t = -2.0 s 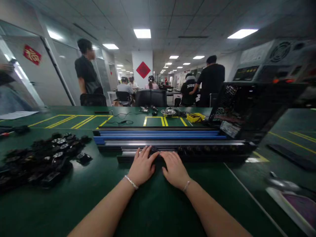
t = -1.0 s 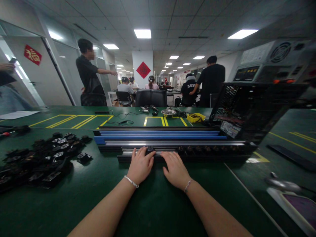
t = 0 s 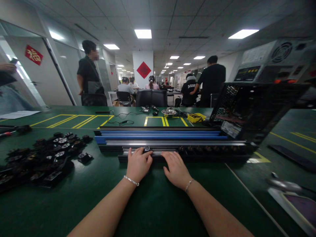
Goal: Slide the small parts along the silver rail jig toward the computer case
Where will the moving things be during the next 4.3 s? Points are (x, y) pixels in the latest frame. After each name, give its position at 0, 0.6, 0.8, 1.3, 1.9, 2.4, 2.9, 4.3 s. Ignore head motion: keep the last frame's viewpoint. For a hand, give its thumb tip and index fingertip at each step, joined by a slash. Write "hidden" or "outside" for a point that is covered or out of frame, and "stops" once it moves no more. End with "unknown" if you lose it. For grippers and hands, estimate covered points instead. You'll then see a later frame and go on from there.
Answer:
small black plastic part with metal insert: (147, 149) (145, 150) (145, 149) (146, 150) (146, 149) (143, 148) (140, 149) (134, 149)
left hand: (150, 156)/(152, 152) (148, 155)/(150, 152) (148, 155)/(150, 153) (148, 155)/(150, 153) (151, 157)/(152, 150) (148, 154)/(149, 149) (144, 153)/(146, 149) (137, 152)/(140, 149)
right hand: (166, 167)/(160, 155) (167, 167)/(159, 156) (167, 168)/(159, 162) stops

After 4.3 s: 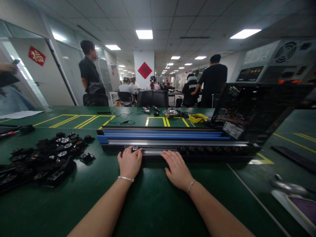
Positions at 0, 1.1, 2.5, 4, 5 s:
small black plastic part with metal insert: (135, 149) (132, 149) (127, 149) (121, 148) (99, 153)
left hand: (139, 152)/(141, 149) (135, 150)/(137, 149) (131, 149)/(134, 148) (124, 148)/(129, 148) (107, 151)/(106, 151)

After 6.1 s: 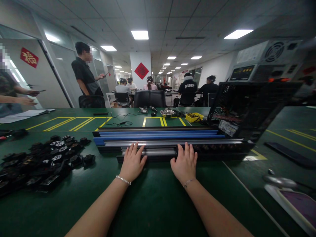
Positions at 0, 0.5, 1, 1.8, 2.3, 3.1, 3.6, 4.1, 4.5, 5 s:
small black plastic part with metal insert: (177, 150) (176, 151) (175, 151) (173, 151) (171, 151) (168, 150) (166, 150) (164, 150) (162, 150) (160, 151)
left hand: (146, 157)/(145, 146) (146, 157)/(146, 150) (146, 157)/(146, 151) (146, 157)/(146, 151) (146, 157)/(146, 151) (146, 157)/(147, 151) (146, 157)/(147, 151) (146, 158)/(147, 151) (145, 158)/(147, 152) (147, 164)/(153, 155)
right hand: (177, 158)/(179, 145) (176, 158)/(177, 146) (176, 158)/(178, 146) (174, 158)/(176, 148) (173, 158)/(174, 149) (172, 159)/(172, 150) (170, 160)/(170, 150) (169, 162)/(166, 150) (168, 163)/(165, 150) (167, 165)/(163, 150)

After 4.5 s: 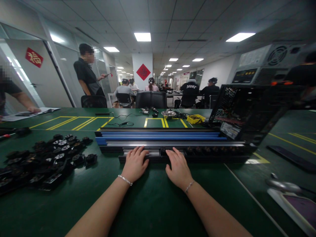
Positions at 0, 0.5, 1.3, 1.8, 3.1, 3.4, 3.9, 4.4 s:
small black plastic part with metal insert: (163, 151) (161, 152) (159, 152) (157, 151) (154, 151) (154, 151) (153, 150) (151, 151)
left hand: (147, 159)/(149, 153) (148, 165)/(154, 156) (145, 167)/(155, 156) (146, 167)/(156, 155) (150, 166)/(158, 150) (150, 166)/(158, 152) (151, 166)/(159, 152) (153, 164)/(156, 153)
right hand: (170, 164)/(166, 151) (169, 166)/(164, 151) (166, 168)/(162, 151) (166, 169)/(160, 155) (163, 170)/(154, 158) stops

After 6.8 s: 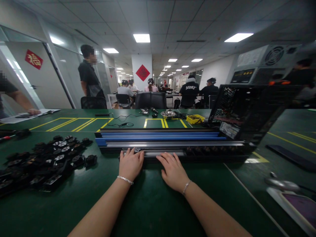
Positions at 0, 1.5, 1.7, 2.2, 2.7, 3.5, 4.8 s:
small black plastic part with metal insert: (137, 150) (130, 151) (130, 150) (128, 151) (125, 150) (121, 150) hidden
left hand: (143, 154)/(143, 152) (135, 153)/(135, 153) (134, 152)/(134, 153) (132, 152)/(132, 153) (128, 152)/(131, 152) (125, 151)/(129, 152) unknown

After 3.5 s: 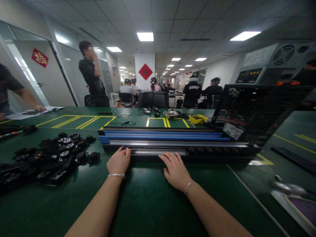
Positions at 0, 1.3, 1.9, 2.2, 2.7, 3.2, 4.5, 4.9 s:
small black plastic part with metal insert: (124, 148) hidden (97, 155) stops
small black plastic part with metal insert: (192, 151) (192, 151) (189, 151) (188, 151) (186, 151) (183, 152) (180, 152) (179, 152)

